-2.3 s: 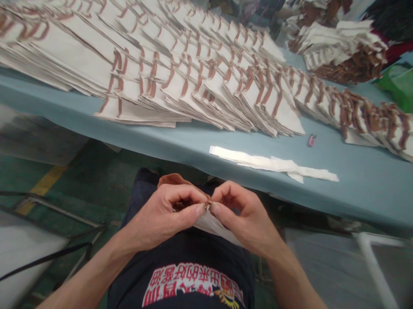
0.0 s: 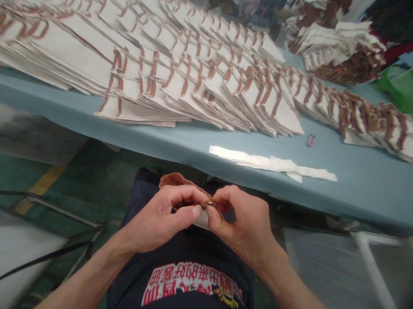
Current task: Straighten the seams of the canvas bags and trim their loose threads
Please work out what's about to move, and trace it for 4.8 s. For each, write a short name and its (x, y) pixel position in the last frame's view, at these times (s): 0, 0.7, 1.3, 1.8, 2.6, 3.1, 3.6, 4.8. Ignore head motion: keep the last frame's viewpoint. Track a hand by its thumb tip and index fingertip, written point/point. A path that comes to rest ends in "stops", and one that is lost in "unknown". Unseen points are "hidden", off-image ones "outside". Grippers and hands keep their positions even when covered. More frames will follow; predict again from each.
white canvas bag with brown lining: (197, 208) (195, 219) (201, 213) (201, 213) (204, 220) (206, 221) (203, 217) (198, 216)
left hand: (202, 210)/(211, 213) (204, 194)/(213, 204) (199, 196)/(206, 197) (199, 203)/(208, 205) (197, 214)/(201, 218) (197, 212)/(201, 219) (194, 208)/(206, 195) (192, 207)/(192, 218)
right hand: (213, 202)/(214, 208) (209, 201)/(206, 191) (208, 198)/(215, 207) (208, 203)/(213, 216) (208, 213)/(207, 225) (206, 216)/(208, 226) (210, 214)/(210, 223) (210, 208)/(205, 204)

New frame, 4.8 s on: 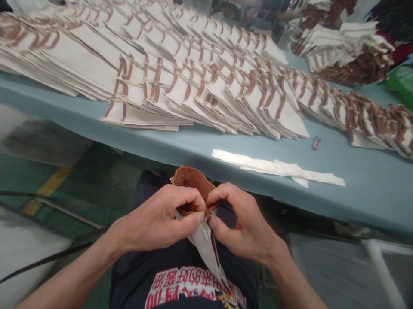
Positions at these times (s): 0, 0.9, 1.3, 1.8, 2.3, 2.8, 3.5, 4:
left hand: (196, 214)/(195, 225) (203, 208)/(202, 222) (206, 206)/(202, 221) (205, 204)/(197, 219) (206, 200)/(198, 218) (210, 199)/(196, 217) (210, 203)/(195, 221) (208, 203)/(195, 222)
right hand: (214, 215)/(209, 211) (217, 210)/(217, 222) (212, 208)/(218, 219) (208, 207)/(217, 219) (211, 204)/(217, 213) (207, 206)/(217, 217) (208, 209)/(216, 223) (207, 214)/(216, 222)

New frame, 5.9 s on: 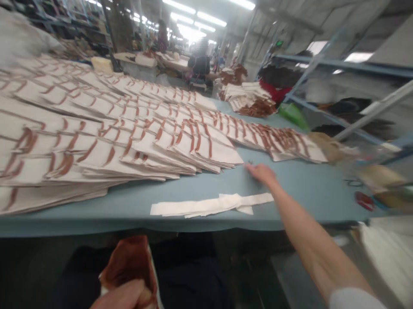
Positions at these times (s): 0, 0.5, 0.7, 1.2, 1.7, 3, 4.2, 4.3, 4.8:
pink thread snips: (250, 165) (230, 185) (213, 202) outside outside outside outside outside outside

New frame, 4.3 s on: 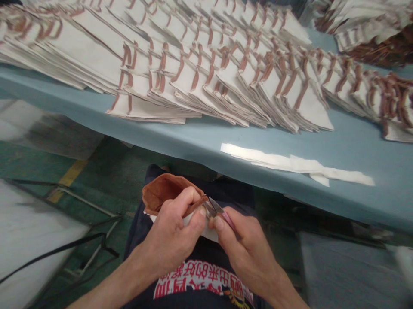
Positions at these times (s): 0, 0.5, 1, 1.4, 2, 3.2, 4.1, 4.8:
white canvas bag with brown lining: (184, 210) (190, 211) (190, 211) (184, 216) (190, 220) stops
pink thread snips: (221, 213) (222, 209) (226, 207) (220, 205) (222, 226) stops
left hand: (203, 206)/(200, 221) (206, 212)/(203, 227) (212, 203)/(207, 214) (202, 206)/(196, 220) (203, 216)/(197, 238) (201, 218)/(196, 236) (204, 216)/(200, 236) (203, 223)/(196, 238)
right hand: (214, 218)/(222, 241) (212, 216)/(221, 241) (221, 215)/(232, 243) (211, 204)/(212, 225) (211, 225)/(216, 242) stops

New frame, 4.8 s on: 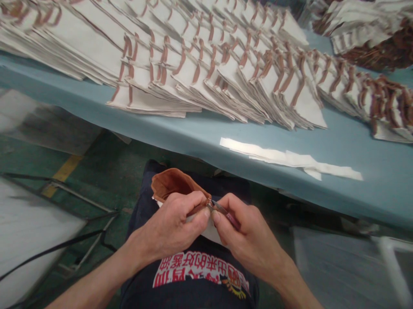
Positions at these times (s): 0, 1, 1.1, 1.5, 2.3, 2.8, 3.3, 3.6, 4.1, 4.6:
pink thread snips: (224, 212) (220, 202) (219, 202) (220, 204) (225, 205) stops
left hand: (203, 210)/(196, 223) (205, 207)/(198, 226) (205, 206)/(198, 226) (207, 203)/(204, 223) (205, 201)/(199, 221) (203, 202)/(200, 220) (207, 203)/(202, 219) (206, 205)/(199, 218) (204, 205)/(198, 217) (208, 199)/(204, 210)
right hand: (213, 211)/(217, 225) (208, 207)/(220, 217) (207, 207)/(221, 217) (205, 214)/(222, 219) (213, 207)/(221, 221) (212, 208)/(217, 221) (213, 207)/(217, 220) (215, 209)/(226, 219) (212, 208)/(222, 218) (215, 206)/(222, 214)

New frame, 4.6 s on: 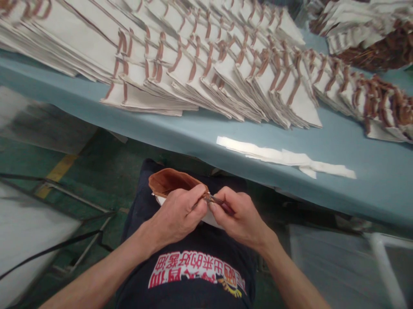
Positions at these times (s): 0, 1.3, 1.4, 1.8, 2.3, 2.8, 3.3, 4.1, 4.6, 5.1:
white canvas bag with brown lining: (187, 202) (215, 198) (215, 199) (202, 182) (186, 194) (184, 193) (189, 196) (195, 211) (197, 218) (199, 220)
pink thread snips: (221, 204) (317, 136) (320, 141) (316, 143) stops
left hand: (205, 198)/(201, 209) (203, 181)/(201, 197) (206, 179)/(200, 199) (206, 177)/(197, 196) (185, 181)/(184, 190) (177, 180)/(187, 186) (187, 183)/(196, 193) (192, 195)/(201, 209) (187, 201)/(195, 217) (192, 206)/(195, 221)
right hand: (212, 205)/(218, 213) (311, 133)/(311, 130) (313, 132)/(313, 127) (227, 182)/(226, 175) (196, 188)/(193, 194) (192, 196)/(192, 199) (201, 183)/(193, 175) (204, 192)/(209, 199) (196, 199)/(208, 206) (204, 200)/(211, 206)

